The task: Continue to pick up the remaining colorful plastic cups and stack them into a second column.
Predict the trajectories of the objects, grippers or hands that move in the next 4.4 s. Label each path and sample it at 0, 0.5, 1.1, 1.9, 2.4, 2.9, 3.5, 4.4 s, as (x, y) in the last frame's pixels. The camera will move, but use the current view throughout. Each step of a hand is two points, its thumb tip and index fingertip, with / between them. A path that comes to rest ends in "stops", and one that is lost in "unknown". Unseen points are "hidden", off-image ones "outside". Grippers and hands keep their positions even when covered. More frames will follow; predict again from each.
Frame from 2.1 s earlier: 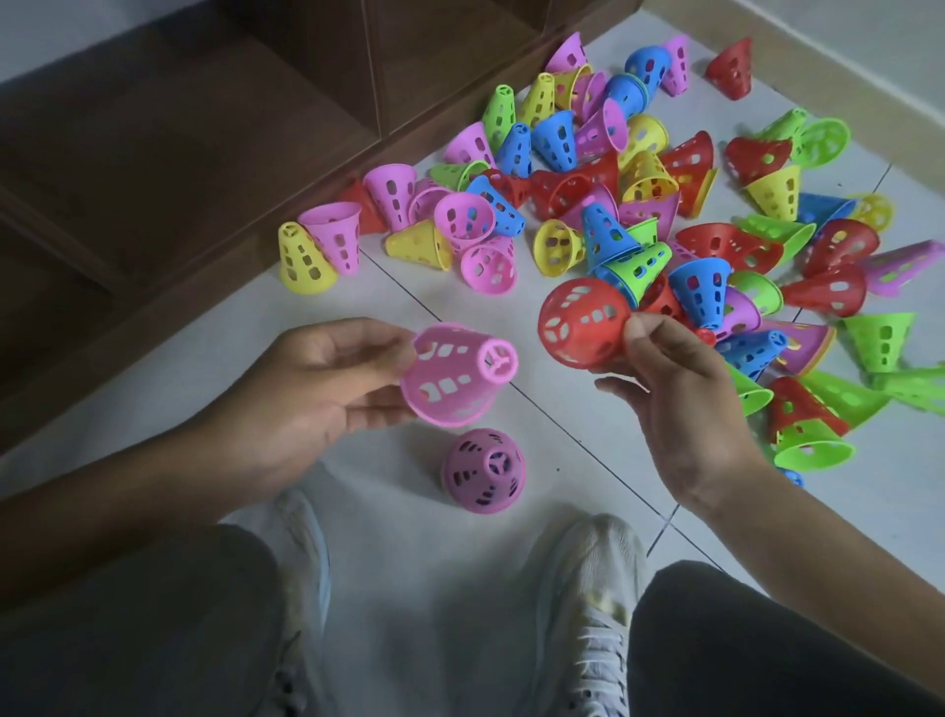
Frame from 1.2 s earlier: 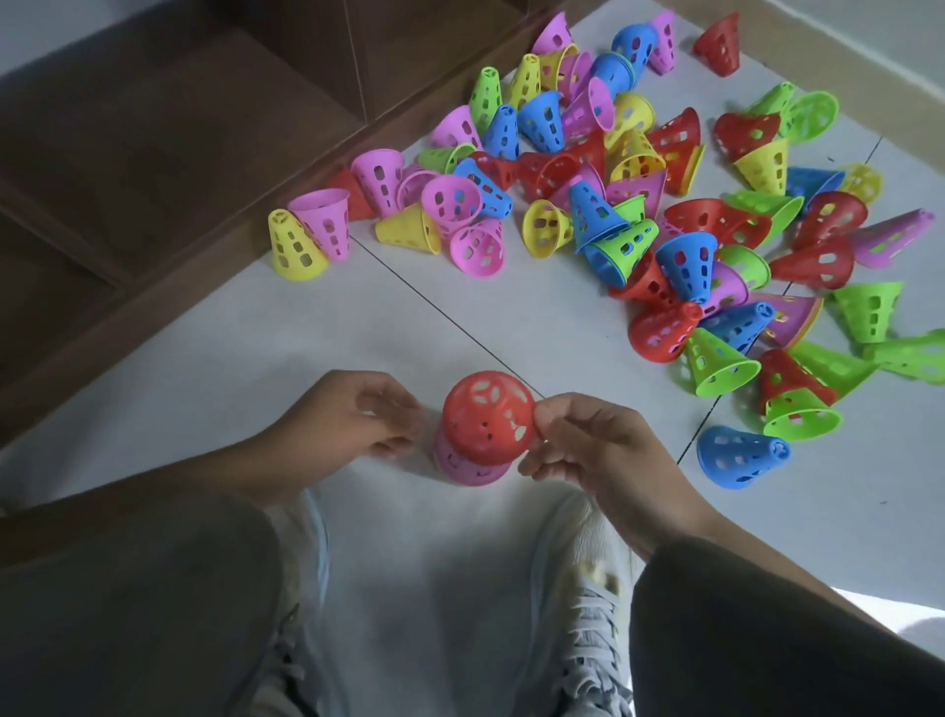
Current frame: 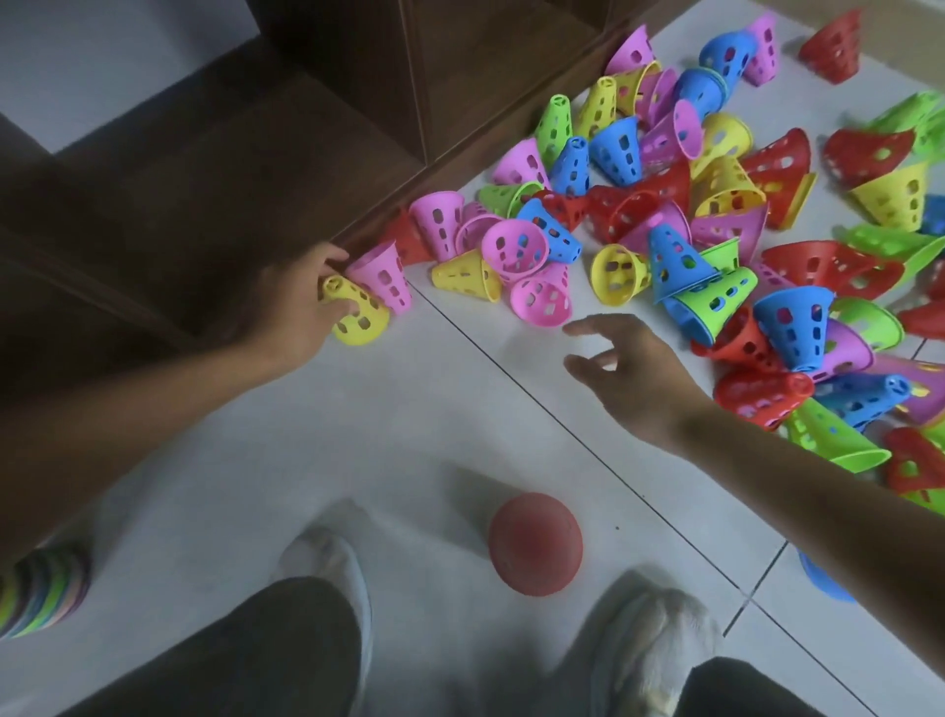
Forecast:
yellow perforated cup: (354, 310) (405, 345) (521, 490) (537, 562) (500, 575) hidden hidden hidden
pink perforated cup: (514, 248) (514, 248) (579, 361) (613, 471) (546, 541) (535, 544) stops
pink perforated cup: (381, 276) (381, 276) (381, 276) (381, 276) (381, 276) (384, 299) (404, 341) (552, 512)
pink perforated cup: (542, 297) (542, 297) (542, 297) (542, 297) (542, 297) (542, 297) (567, 321) (614, 379)
left hand: (354, 308)/(344, 260) (397, 332)/(381, 301) (531, 465)/(524, 397) (513, 577)/(515, 519) (389, 373)/(381, 340) (370, 328)/(374, 287) (386, 331)/(395, 318) (511, 546)/(527, 440)
right hand: (570, 354)/(564, 326) (555, 338)/(565, 295) (609, 389)/(604, 371) (685, 496)/(650, 554) (596, 535)/(595, 596) (589, 485)/(593, 526) (555, 359)/(564, 302) (672, 386)/(657, 371)

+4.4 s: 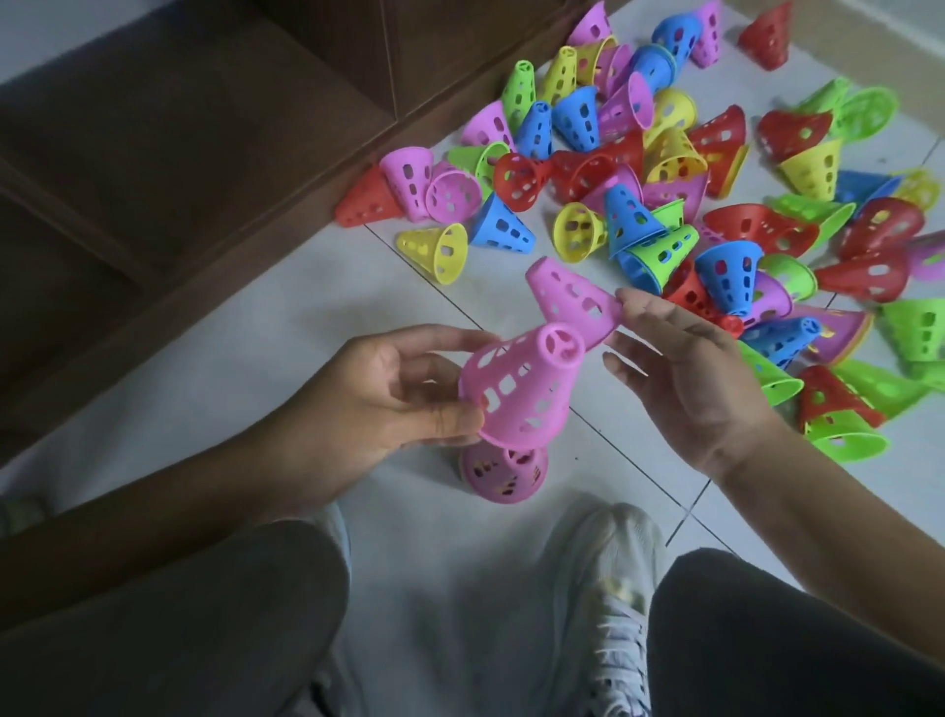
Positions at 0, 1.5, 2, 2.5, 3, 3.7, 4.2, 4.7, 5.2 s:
pink perforated cup: (574, 302) (508, 455) (501, 466) (501, 466) (501, 466) (501, 466) hidden hidden hidden
yellow perforated cup: (436, 250) (445, 252) (454, 256) (478, 323) (546, 302) (518, 420) (507, 459) hidden hidden
green cup with blue cup nested inside: (659, 259) (659, 259) (659, 259) (659, 259) (653, 270) (628, 296) (568, 355) (513, 462) (509, 457)
left hand: (486, 427)/(499, 344) (431, 301)/(448, 259) (423, 285)/(425, 274) (496, 299)/(491, 294) (530, 275)/(516, 284) (480, 389)/(483, 412) (465, 418)/(453, 428) (457, 325)/(449, 317) (488, 276)/(494, 233)
right hand: (623, 310)/(611, 299) (561, 475)/(546, 455) (607, 411)/(599, 387) (617, 304)/(672, 259) (645, 297)/(683, 259) (675, 315)/(679, 322) (637, 376)/(619, 333) (560, 453)/(550, 424) (560, 462)/(560, 444)

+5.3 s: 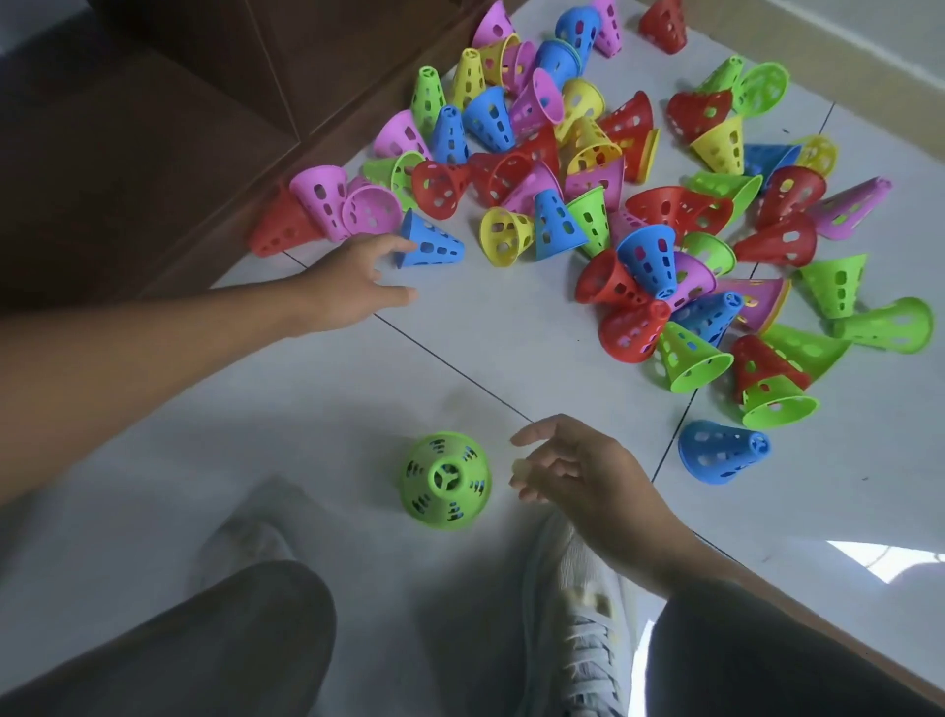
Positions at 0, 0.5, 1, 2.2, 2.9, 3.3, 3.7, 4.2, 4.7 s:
blue perforated cup: (428, 242) (440, 256) (490, 312) (439, 486) (404, 499) hidden hidden hidden hidden
green perforated cup: (691, 358) (691, 358) (696, 355) (501, 386) (455, 473) (456, 496) stops
pink perforated cup: (371, 210) (371, 210) (371, 210) (371, 210) (371, 210) (370, 210) (373, 209) (418, 260) (464, 314)
blue perforated cup: (557, 225) (557, 225) (557, 225) (557, 225) (557, 225) (557, 225) (557, 225) (553, 224) (541, 259)
left hand: (415, 289)/(417, 240) (436, 289)/(435, 257) (449, 306)/(446, 288) (400, 470)/(424, 438) (349, 315)/(352, 313) (373, 236)/(366, 191) (387, 223)/(374, 177) (388, 232)/(397, 235) (411, 301)/(444, 280)
right hand: (520, 464)/(515, 447) (670, 390)/(689, 357) (692, 367)/(705, 347) (567, 396)/(521, 366) (501, 457)/(486, 441) (502, 402)/(491, 391) (532, 280)/(551, 239) (550, 251)/(559, 227) (580, 260)/(567, 250)

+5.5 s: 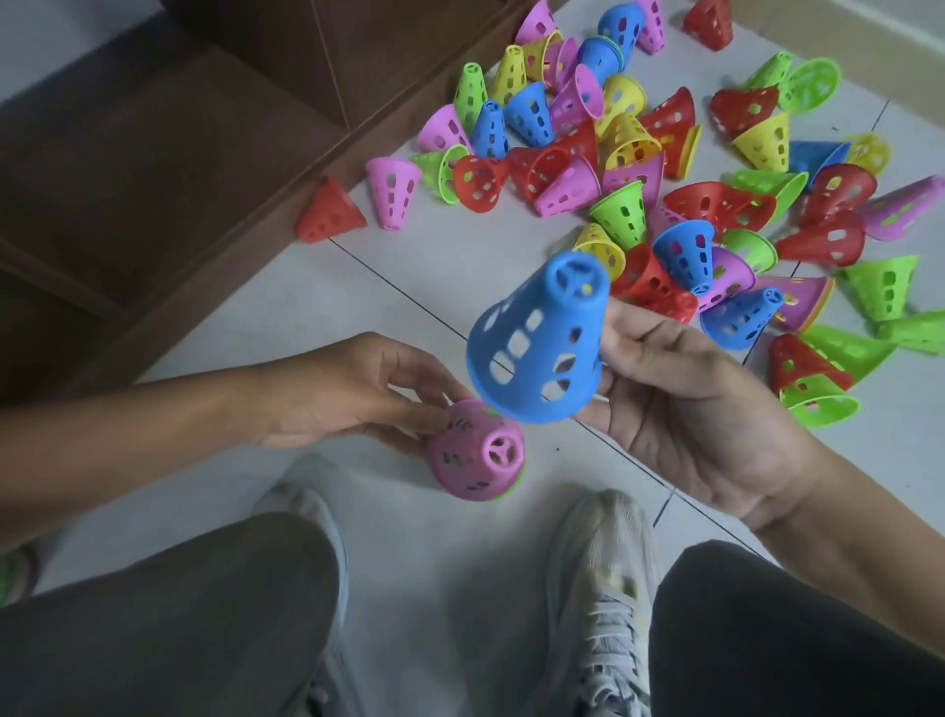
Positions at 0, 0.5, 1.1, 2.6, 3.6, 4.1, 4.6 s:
stack of nested plastic cups: hidden hidden (478, 469) (463, 339) stops
pink perforated cup: (475, 449) (442, 448) hidden hidden hidden hidden hidden
blue perforated cup: (539, 339) (492, 459) (480, 449) (473, 280) (473, 280) (473, 280) hidden
pink perforated cup: (391, 189) (391, 189) (391, 189) (387, 173) (414, 119) (495, 196) (467, 283)
yellow perforated cup: (600, 248) (600, 248) (600, 248) (550, 209) (582, 173) (625, 23) (480, 202)
left hand: (445, 425)/(468, 407) (433, 384)/(438, 384) (467, 452)/(488, 410) (393, 211)/(388, 182) (376, 98)/(374, 103) (448, 190)/(445, 180) (414, 261)/(415, 262)
right hand: (591, 341)/(538, 319) (535, 433)/(507, 414) (506, 444)/(496, 444) (542, 242)/(569, 211) (617, 185)/(602, 171) (680, 82)/(645, 76) (534, 198)/(509, 193)

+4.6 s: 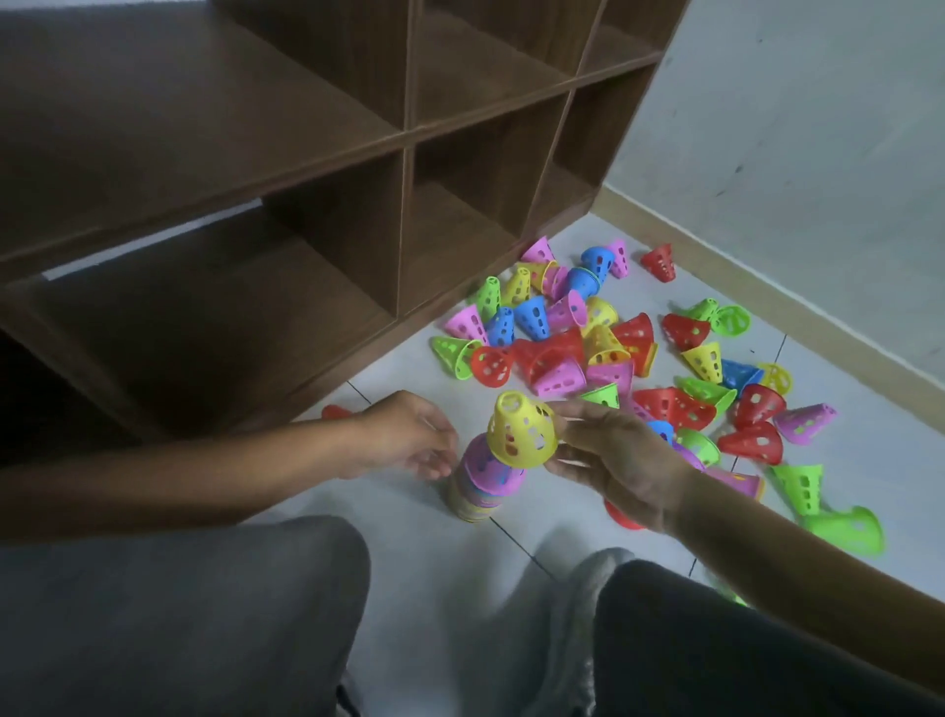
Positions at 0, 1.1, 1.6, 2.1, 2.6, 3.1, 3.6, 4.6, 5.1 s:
yellow perforated cup: (521, 429) (495, 463) (495, 463) (495, 463) hidden hidden hidden hidden hidden
red perforated cup: (337, 412) (389, 389) (430, 366) (520, 339) (536, 429) (528, 437) (528, 437) hidden hidden
red perforated cup: (490, 365) (490, 365) (496, 358) (531, 353) (574, 378) (574, 372) (523, 435) (521, 447) (521, 447)
green perforated cup: (455, 355) (455, 355) (455, 355) (455, 355) (455, 355) (455, 355) (455, 355) (455, 384) (529, 356)
left hand: (451, 445)/(451, 445) (387, 423)/(390, 368) (443, 406)/(435, 353) (511, 412)/(493, 337) (511, 473)/(518, 411) (468, 473)/(467, 428) (414, 403)/(426, 360) (444, 376)/(444, 371) (499, 357)/(494, 342)
right hand: (556, 424)/(537, 416) (515, 384)/(508, 370) (509, 381)/(509, 358) (552, 388)/(546, 370) (607, 395)/(595, 402) (603, 400)/(580, 421) (548, 445)/(541, 474) (595, 466)/(592, 458) (626, 489)/(624, 468)

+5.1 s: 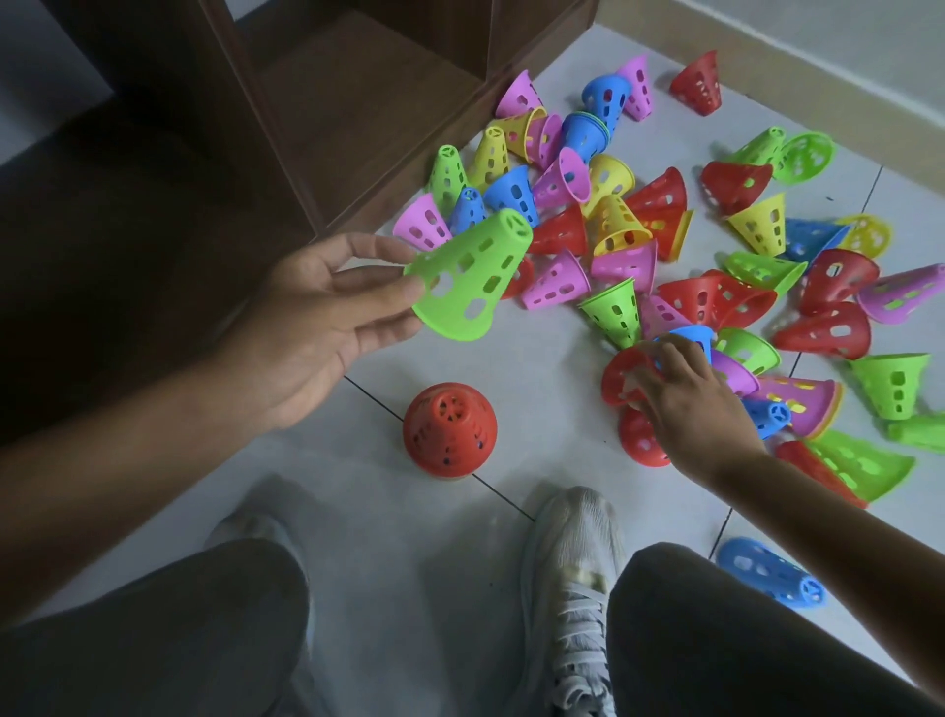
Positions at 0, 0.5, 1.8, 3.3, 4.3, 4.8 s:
green perforated cup: (468, 275) (463, 386) (413, 436) hidden hidden hidden
red perforated cup: (629, 377) (598, 373) (465, 423) (452, 437) stops
pink perforated cup: (421, 223) (421, 223) (421, 223) (458, 272) (446, 422) (428, 465)
green perforated cup: (613, 312) (613, 312) (613, 312) (611, 308) (576, 320) (472, 378)
left hand: (413, 287)/(409, 260) (412, 396)/(440, 336) (407, 266)/(406, 255) (414, 283)/(415, 283) (402, 418)/(400, 414) (400, 438)/(409, 343)
right hand: (647, 418)/(644, 393) (639, 362)/(630, 367) (525, 417)/(511, 435) (629, 308)/(636, 302) (658, 290)/(634, 328) (537, 388)/(522, 395)

